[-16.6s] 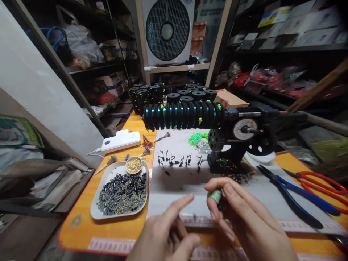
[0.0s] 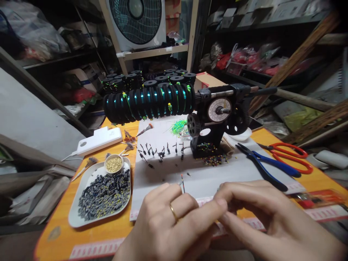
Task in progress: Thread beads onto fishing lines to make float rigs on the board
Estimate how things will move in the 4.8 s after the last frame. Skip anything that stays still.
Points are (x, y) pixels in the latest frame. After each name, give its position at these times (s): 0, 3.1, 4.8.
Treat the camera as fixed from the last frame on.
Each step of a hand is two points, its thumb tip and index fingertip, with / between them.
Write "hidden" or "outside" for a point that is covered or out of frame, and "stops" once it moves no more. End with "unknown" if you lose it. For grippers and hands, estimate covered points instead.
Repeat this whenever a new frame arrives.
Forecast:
fishing line rig with black sinker and beads: (183, 188) (173, 187) (176, 188)
left hand: (202, 213)/(220, 203) (182, 204)/(193, 209) (183, 205)/(188, 210)
right hand: (214, 216)/(218, 221) (207, 210)/(194, 202) unknown

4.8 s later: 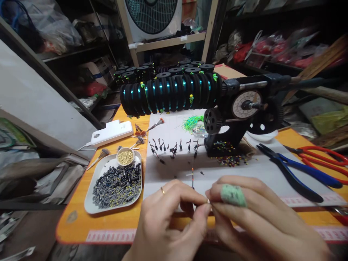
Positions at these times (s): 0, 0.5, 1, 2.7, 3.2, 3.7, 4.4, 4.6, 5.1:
fishing line rig with black sinker and beads: (193, 187) (189, 189) (196, 188) (195, 190) (196, 189) (197, 189) (196, 191) (198, 191) (196, 177)
left hand: (200, 205)/(207, 212) (205, 211)/(210, 221) (214, 219)/(195, 213) (211, 218)/(206, 225) unknown

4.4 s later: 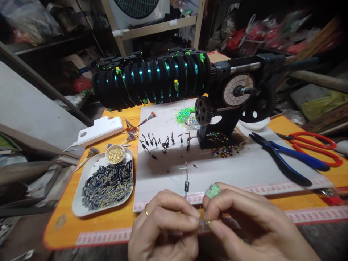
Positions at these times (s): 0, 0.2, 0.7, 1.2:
fishing line rig with black sinker and beads: (186, 186) (188, 186) (188, 170) (200, 170)
left hand: (199, 220)/(198, 229) (206, 225)/(206, 227) (178, 200)/(188, 204) (184, 201)/(189, 202)
right hand: (192, 209)/(203, 211) (203, 212)/(213, 224) (211, 200)/(209, 207) (211, 200)/(209, 201)

